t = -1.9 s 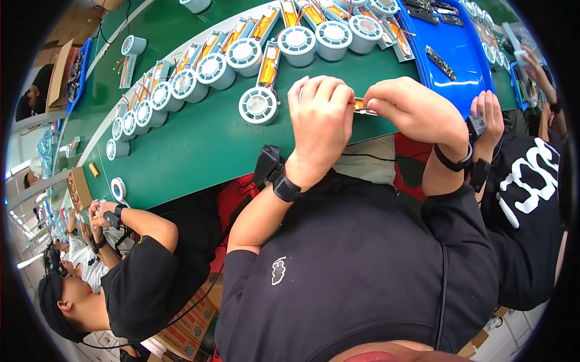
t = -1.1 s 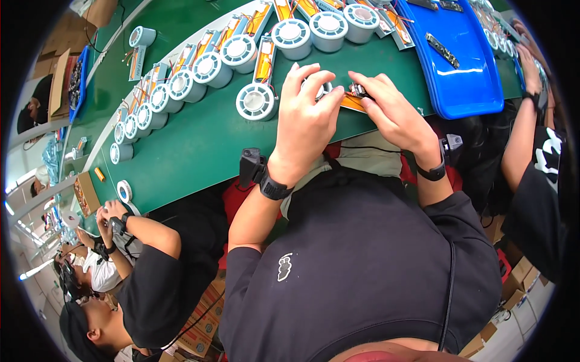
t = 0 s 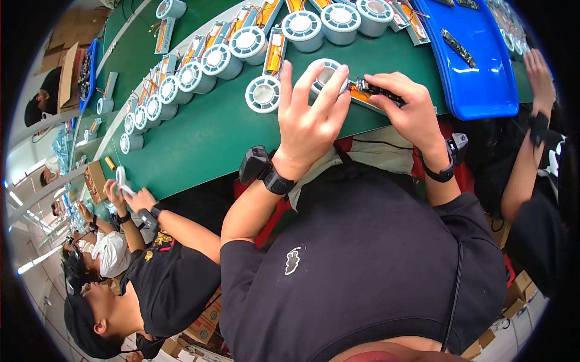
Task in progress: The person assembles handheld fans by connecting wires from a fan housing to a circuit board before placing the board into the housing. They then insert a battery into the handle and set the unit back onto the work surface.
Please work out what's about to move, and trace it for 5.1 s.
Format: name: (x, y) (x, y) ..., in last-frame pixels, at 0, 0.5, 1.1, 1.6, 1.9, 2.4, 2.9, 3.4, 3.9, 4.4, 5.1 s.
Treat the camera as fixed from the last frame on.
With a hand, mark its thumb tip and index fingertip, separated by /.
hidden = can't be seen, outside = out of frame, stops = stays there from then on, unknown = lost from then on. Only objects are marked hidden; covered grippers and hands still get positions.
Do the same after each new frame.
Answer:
light blue handheld fan with orange battery: (344, 87) (340, 89) (337, 88) (345, 87) (343, 88) (344, 88) (338, 84) (357, 83) (224, 18) (168, 10) outside
black circuit board: (381, 92) (376, 99) (373, 100) (372, 98) (372, 97) (369, 97) (361, 101) (360, 104) (218, 12) outside outside
left hand: (336, 101)/(344, 92) (337, 105)/(342, 89) (336, 103)/(338, 92) (342, 102)/(344, 92) (340, 105)/(342, 93) (337, 98)/(337, 88) (336, 104)/(336, 97) (342, 98)/(340, 95) (256, 30)/(261, 27) (177, 9)/(180, 5) outside
right hand: (373, 100)/(367, 77) (368, 109)/(363, 87) (367, 108)/(360, 86) (369, 98)/(361, 82) (369, 97)/(360, 83) (372, 99)/(364, 79) (361, 103)/(355, 81) (384, 95)/(370, 81) (416, 81)/(385, 82) (401, 86)/(381, 93) (397, 88)/(381, 94)

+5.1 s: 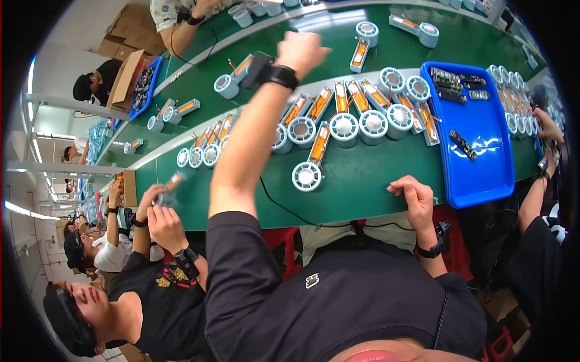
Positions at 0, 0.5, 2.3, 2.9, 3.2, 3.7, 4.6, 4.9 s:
light blue handheld fan with orange battery: (260, 69) (274, 66) hidden hidden hidden hidden hidden hidden
black circuit board: (280, 57) (292, 55) hidden hidden hidden hidden hidden hidden
light blue handheld fan with orange battery: (363, 43) (357, 20) (367, 178) stops
black circuit board: (463, 145) (463, 145) (372, 214) (364, 194) (396, 177) (414, 169) (380, 179) (364, 187)
left hand: (323, 53)/(311, 46) (368, 50)/(359, 50) (358, 215)/(354, 204) (363, 192)/(364, 180) (382, 182)/(375, 174) (387, 189)/(382, 177) (361, 197)/(351, 186) (354, 201)/(349, 184)
right hand: (406, 182)/(393, 186) (404, 190)/(394, 194) (382, 199)/(389, 190) (388, 183)/(392, 181) (395, 176)/(396, 170) (401, 166)/(400, 160) (381, 183)/(380, 172) (369, 187)/(366, 184)

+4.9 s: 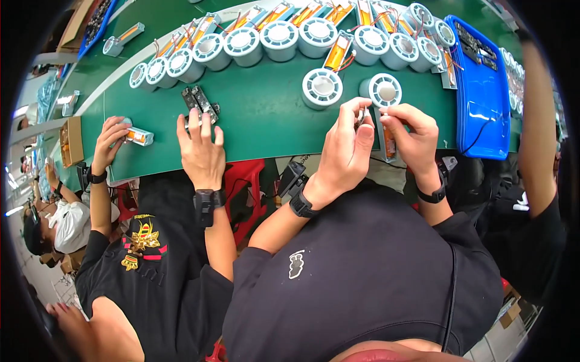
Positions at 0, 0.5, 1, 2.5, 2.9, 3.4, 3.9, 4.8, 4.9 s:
black circuit board: (362, 118) (380, 116) (380, 120) (354, 124) (367, 129) (372, 128) (383, 123) (373, 120) (372, 120)
left hand: (376, 126)/(369, 105) (383, 119)/(379, 95) (394, 123)/(391, 108) (369, 127)/(357, 99) (372, 136)/(371, 117) (376, 135)/(376, 119) (385, 133)/(387, 117) (385, 125)/(388, 117) (376, 125)/(381, 117)
right hand: (389, 114)/(386, 110) (394, 110)/(388, 105) (398, 104)/(395, 101) (395, 127)/(397, 113) (385, 120)/(383, 111) (385, 125)/(382, 119) (395, 119)/(394, 114) (389, 124)/(389, 115) (381, 125)/(382, 117)

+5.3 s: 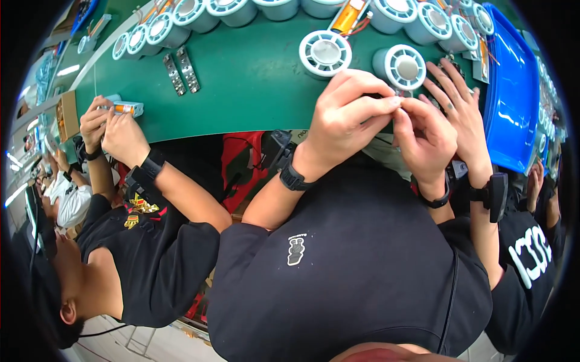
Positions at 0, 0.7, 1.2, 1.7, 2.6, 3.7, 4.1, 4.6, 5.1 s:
black circuit board: (384, 98) (389, 107) (392, 114) (390, 105) (388, 121) (393, 99) (394, 91) (395, 97) (398, 104)
left hand: (389, 109)/(396, 102) (406, 110)/(404, 106) (406, 109)/(405, 100) (400, 109)/(396, 93) (393, 130)/(397, 112) (412, 120)/(406, 105) (410, 120)/(409, 112) stops
right hand: (391, 110)/(396, 101) (414, 105)/(410, 94) (415, 101)/(409, 92) (421, 110)/(414, 99) (408, 105)/(407, 98) (434, 106)/(438, 80) (431, 107)/(437, 81) (431, 108)/(435, 87) (429, 114)/(431, 97)

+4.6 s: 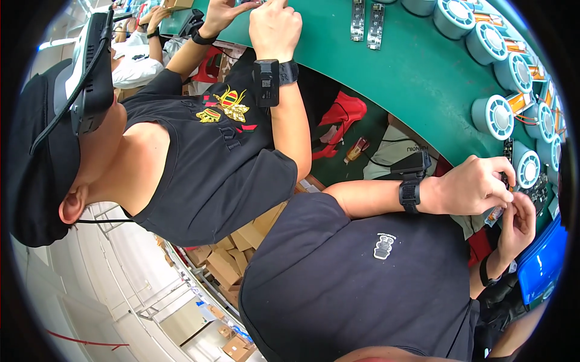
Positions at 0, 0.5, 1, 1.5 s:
left hand: (503, 208)/(504, 203) (502, 205)/(504, 201) (501, 202)/(507, 200) (500, 196)/(506, 193)
right hand: (509, 204)/(521, 192) (506, 208)/(516, 197) (510, 217)/(517, 196) (503, 207)/(513, 189)

